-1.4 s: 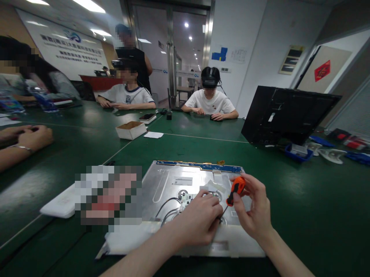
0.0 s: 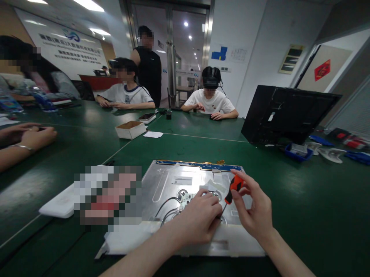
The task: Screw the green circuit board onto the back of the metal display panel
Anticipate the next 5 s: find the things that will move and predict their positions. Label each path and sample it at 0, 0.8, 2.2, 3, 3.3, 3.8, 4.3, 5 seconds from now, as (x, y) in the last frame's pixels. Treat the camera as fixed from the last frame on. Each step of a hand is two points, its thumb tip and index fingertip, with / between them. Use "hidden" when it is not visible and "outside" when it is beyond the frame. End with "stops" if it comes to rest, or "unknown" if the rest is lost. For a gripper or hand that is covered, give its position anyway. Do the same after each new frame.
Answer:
orange and black screwdriver: (234, 189) (235, 188) (233, 188) (238, 192) (241, 194) (237, 189) (234, 188) (240, 193)
right hand: (235, 192)/(236, 174) (237, 193)/(237, 176) (237, 193)/(236, 177) (234, 196)/(242, 181) (235, 195)/(247, 183) (239, 194)/(241, 178) (239, 191)/(238, 177) (237, 198)/(245, 184)

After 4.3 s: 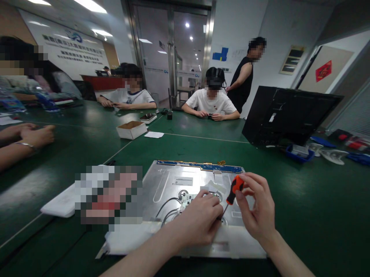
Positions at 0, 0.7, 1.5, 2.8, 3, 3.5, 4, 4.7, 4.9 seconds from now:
orange and black screwdriver: (235, 189) (241, 194) (241, 196) (240, 194) (234, 193) (242, 194) (242, 195) (239, 195) (233, 193)
right hand: (240, 192)/(239, 178) (238, 199)/(246, 185) (234, 198)/(246, 185) (233, 196)/(243, 181) (235, 194)/(237, 181) (236, 195)/(246, 183) (234, 199)/(247, 186) (232, 199)/(241, 182) (233, 199)/(236, 182)

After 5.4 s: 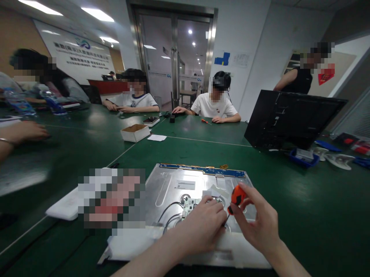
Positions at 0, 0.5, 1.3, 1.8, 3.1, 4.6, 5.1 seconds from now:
orange and black screwdriver: (236, 199) (237, 200) (241, 198) (238, 199) (242, 201) (253, 233) (258, 234)
left hand: (224, 230)/(229, 223) (223, 230)/(228, 226) (222, 231)/(225, 229) (222, 230)/(228, 227) (222, 229)/(228, 227) (154, 247)/(159, 215) (159, 248)/(165, 216)
right hand: (237, 204)/(238, 185) (236, 204)/(239, 185) (237, 204)/(243, 182) (236, 203)/(241, 181) (237, 206)/(246, 186) (254, 236)/(242, 216) (259, 236)/(248, 218)

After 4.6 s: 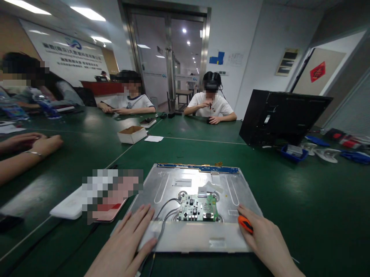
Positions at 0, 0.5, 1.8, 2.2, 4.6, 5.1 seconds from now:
orange and black screwdriver: (245, 224) (249, 225) (299, 198) (308, 181) hidden (300, 192)
metal display panel with green circuit board: (190, 206) (194, 206) (273, 203) (287, 201) hidden (319, 188)
left hand: (153, 240)/(157, 211) (158, 241)/(163, 212) (266, 255)/(246, 212) (290, 243)/(268, 206) (291, 213)/(285, 201) (288, 212)/(285, 210)
right hand: (246, 226)/(235, 209) (250, 225)/(241, 211) (294, 199)/(291, 199) (298, 180)/(298, 184) unknown

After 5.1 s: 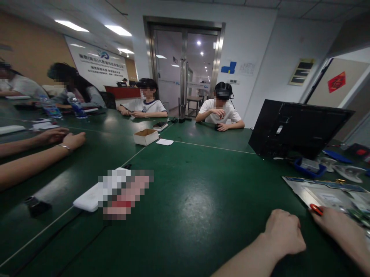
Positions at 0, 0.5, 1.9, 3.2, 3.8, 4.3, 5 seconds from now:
orange and black screwdriver: (316, 210) hidden (244, 269) (254, 237) (243, 201) (242, 203) (200, 198)
metal display panel with green circuit board: hidden hidden (228, 233) (201, 226) stops
left hand: (302, 231)/(298, 228) (303, 237)/(300, 233) (202, 199)/(204, 194) (188, 198)/(188, 202) (177, 211)/(181, 209) (180, 204)/(180, 208) (177, 193)/(177, 196)

